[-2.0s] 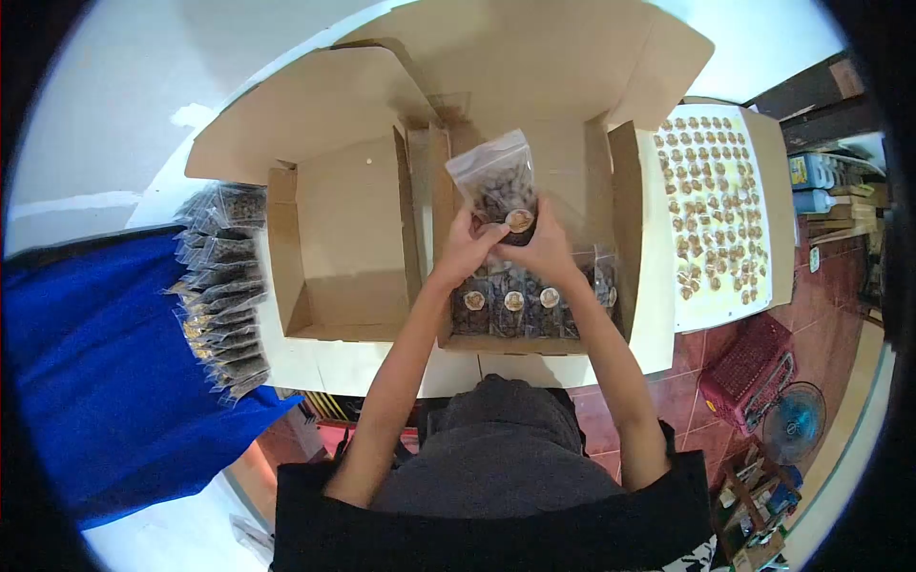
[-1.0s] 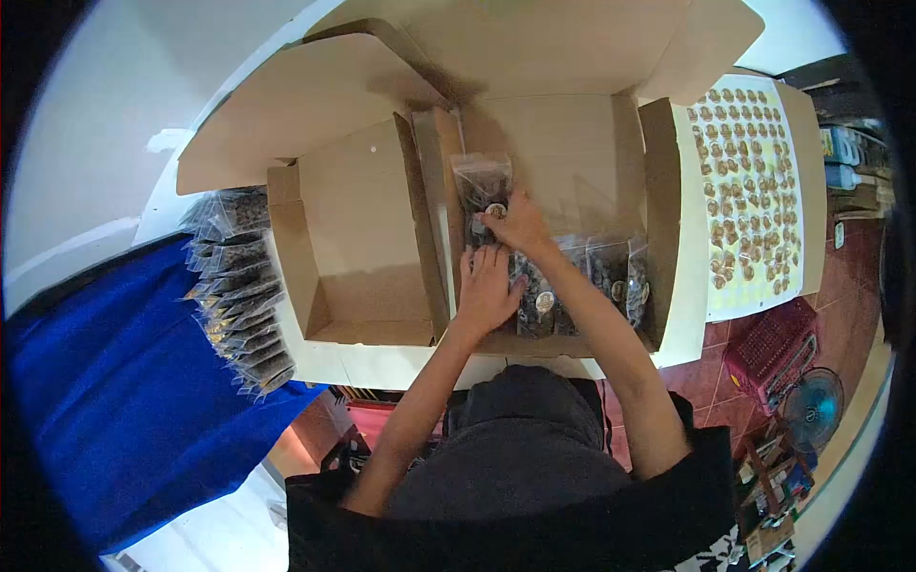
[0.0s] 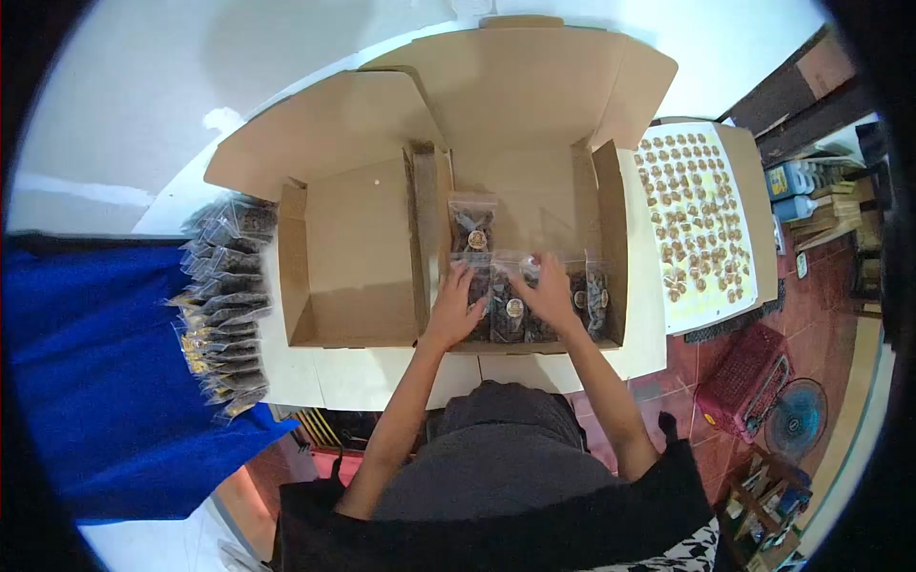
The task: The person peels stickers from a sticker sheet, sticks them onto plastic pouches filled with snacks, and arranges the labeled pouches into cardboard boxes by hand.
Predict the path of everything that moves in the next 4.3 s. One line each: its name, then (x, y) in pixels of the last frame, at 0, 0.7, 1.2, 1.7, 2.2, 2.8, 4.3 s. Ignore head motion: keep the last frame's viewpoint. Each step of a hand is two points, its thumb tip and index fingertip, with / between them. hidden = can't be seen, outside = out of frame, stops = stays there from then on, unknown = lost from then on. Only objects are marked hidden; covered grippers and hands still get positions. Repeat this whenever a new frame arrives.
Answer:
left hand: (484, 300)/(471, 268) (506, 334)/(491, 307) (508, 333)/(490, 304) (528, 298)/(520, 257) (534, 298)/(519, 263) (509, 295)/(496, 264) (510, 314)/(487, 274)
right hand: (513, 280)/(536, 256) (573, 325)/(586, 288) (570, 320)/(589, 285) (575, 267)/(557, 244) (567, 279)/(576, 256) (567, 289)/(576, 263) (472, 239)/(478, 214)

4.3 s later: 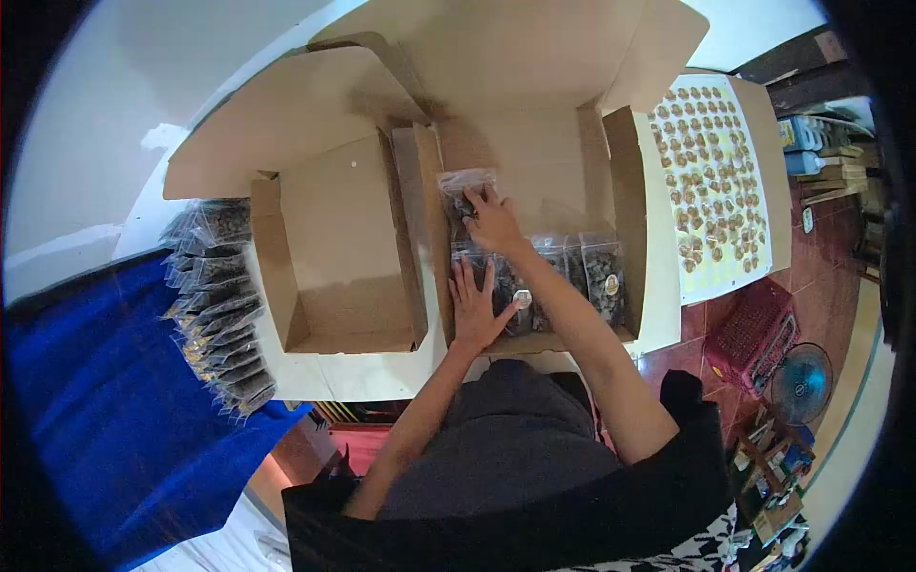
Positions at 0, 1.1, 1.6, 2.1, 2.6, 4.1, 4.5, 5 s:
round gold sticker: hidden (478, 285) (487, 221) (476, 223) stops
left hand: (516, 303)/(488, 261) (477, 293)/(470, 281) (498, 300)/(482, 271) (487, 305)/(472, 279) (479, 316)/(463, 288) (391, 420)/(376, 410) (339, 438)/(330, 431) (217, 358)/(209, 348)
right hand: (468, 220)/(471, 189) (483, 292)/(481, 281) (493, 216)/(491, 189) (482, 217)/(484, 196) (475, 218)/(482, 204) (477, 395)/(473, 392) (407, 419)/(403, 414) (353, 410)/(349, 404)

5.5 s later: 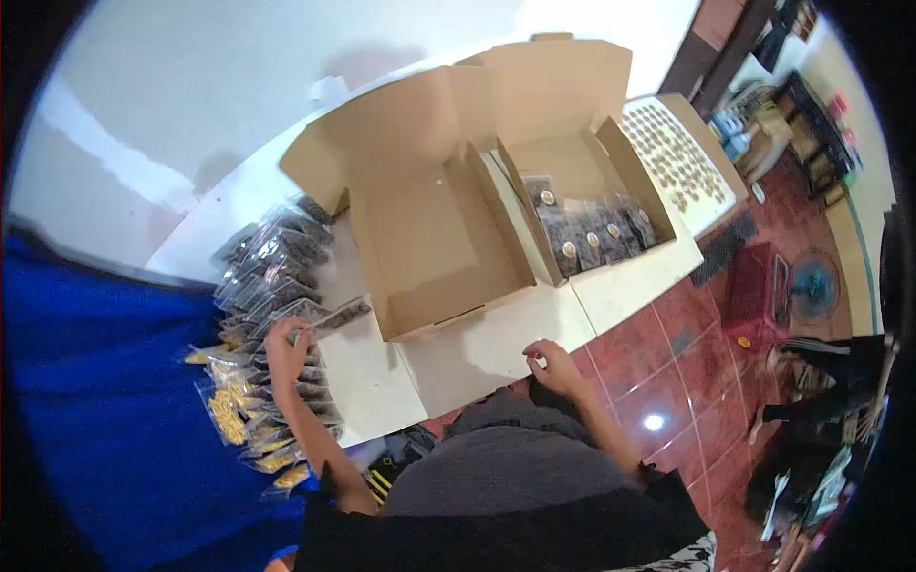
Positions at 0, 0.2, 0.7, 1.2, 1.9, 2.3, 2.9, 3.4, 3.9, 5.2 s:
clear zip pouch of dark snacks: (335, 319) (384, 329) (529, 340) (678, 275) (684, 219) (669, 212) (663, 209) (689, 213) (704, 256) (609, 287)
round gold sticker: hidden hidden hidden hidden hidden hidden (713, 204) (737, 211) (759, 231) (656, 298)
left hand: (307, 331)/(304, 327) (355, 338)/(351, 330) (509, 343)/(484, 302) (716, 287)/(703, 275) (724, 218)/(709, 214) (704, 203)/(692, 204) (699, 194)/(685, 198) (724, 201)/(707, 199) (741, 249)/(724, 240) (632, 298)/(619, 282)
right hand: (531, 359)/(529, 352) (523, 361)/(532, 328) (560, 373)/(555, 338) (715, 310)/(701, 281) (739, 248)/(735, 248) (723, 203)/(723, 204) (714, 202)/(713, 209) (739, 213)/(738, 212) (761, 240)/(764, 236) (666, 295)/(666, 287)

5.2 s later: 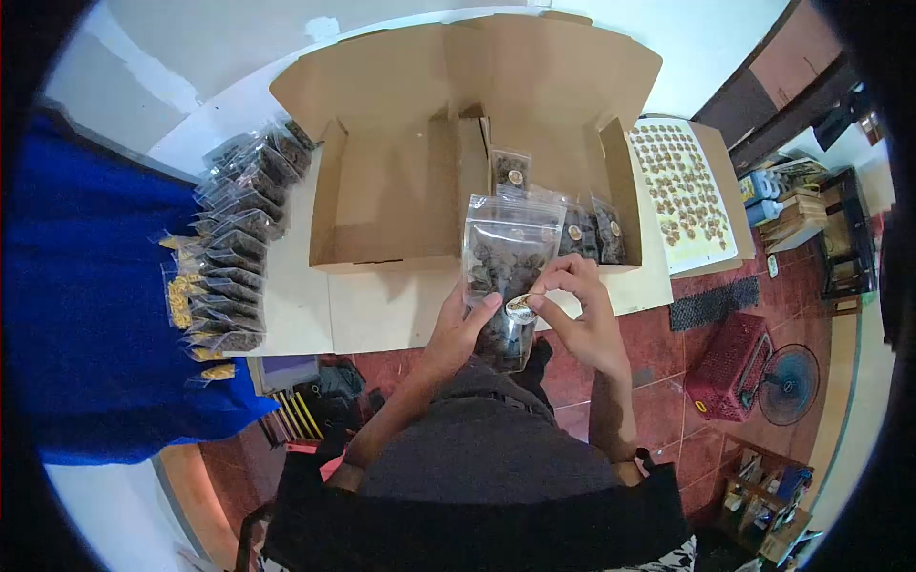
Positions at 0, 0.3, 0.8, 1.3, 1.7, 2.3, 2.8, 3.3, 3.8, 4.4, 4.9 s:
clear zip pouch of dark snacks: (507, 279) (476, 265) (468, 262) (474, 278) (482, 284) (538, 248) (590, 193) (584, 151) (545, 157) (542, 176) (537, 179)
round gold sticker: (520, 303) (482, 287) (469, 289) (478, 307) (483, 306) (544, 265) (548, 213) (550, 182) (550, 162) (549, 182) (542, 185)
left hand: (493, 293)/(498, 272) (477, 294)/(474, 266) (474, 296)/(465, 255) (483, 321)/(477, 268) (494, 315)/(487, 275) (550, 266)/(529, 241) (594, 215)/(569, 198) (550, 180)/(537, 169) (550, 192)/(535, 178) (557, 190)/(544, 176) (561, 189)/(546, 174)
right hand: (535, 305)/(538, 296) (495, 287)/(501, 277) (486, 289)/(490, 278) (492, 310)/(497, 302) (501, 309)/(505, 299) (555, 260)/(573, 211) (603, 179)/(587, 159) (604, 129)/(597, 126) (562, 140)/(559, 141) (552, 158)/(548, 157) (542, 165)/(534, 157)

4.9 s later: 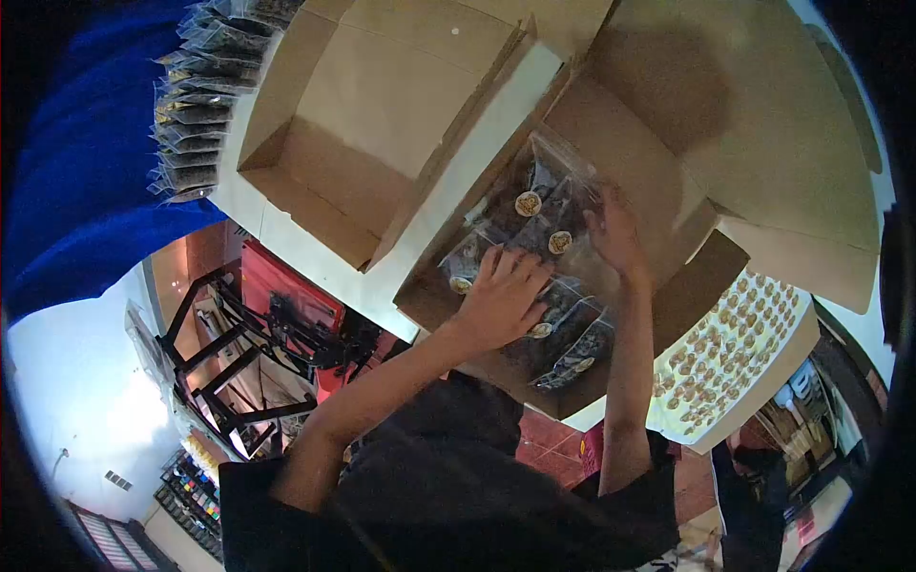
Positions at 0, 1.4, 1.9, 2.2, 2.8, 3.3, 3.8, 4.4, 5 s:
clear zip pouch of dark snacks: (564, 226) hidden hidden hidden (580, 215) stops
clear zip pouch of dark snacks: hidden (165, 124) (188, 99) (150, 149) (285, 408) (544, 519) (581, 518) (582, 477) (520, 521)
round gold sticker: hidden hidden hidden hidden hidden hidden hidden (686, 414) (621, 531)
left hand: (544, 307)/(550, 266) (223, 287)/(216, 266) (193, 256)/(189, 243) (188, 238)/(180, 221) (317, 402)/(301, 354) (520, 514)/(546, 492) (557, 521)/(577, 499) (554, 496)/(559, 466) (488, 519)/(505, 482)
right hand: (588, 214)/(592, 191) (242, 130)/(238, 97) (210, 91)/(216, 76) (170, 127)/(177, 122) (319, 422)/(317, 406) (614, 533)/(623, 522) (674, 447)/(676, 444) (687, 416)/(684, 416) (615, 534)/(615, 535)

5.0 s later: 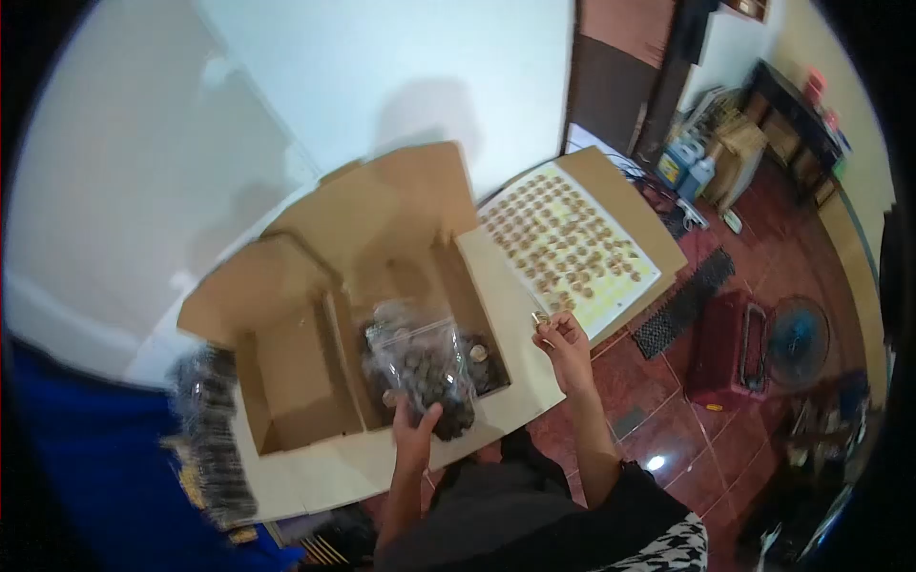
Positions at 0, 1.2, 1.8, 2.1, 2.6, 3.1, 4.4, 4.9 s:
clear zip pouch of dark snacks: (428, 375) (260, 471) (292, 463) (328, 451) (373, 427) (400, 399) (397, 258) (415, 310)
round gold sticker: (540, 319) (284, 486) (316, 471) (354, 458) (395, 440) (421, 412) (413, 270) (427, 316)
left hand: (437, 407)/(416, 382) (285, 487)/(284, 465) (318, 475)/(316, 455) (358, 463)/(350, 444) (401, 441)/(384, 422) (426, 415)/(408, 397) (418, 332)/(412, 326) (421, 351)/(416, 338)
right hand: (547, 325)/(553, 326) (286, 482)/(284, 475) (323, 469)/(319, 461) (360, 458)/(352, 442) (387, 438)/(391, 417) (412, 405)/(414, 390) (412, 262)/(420, 251) (418, 304)/(419, 308)

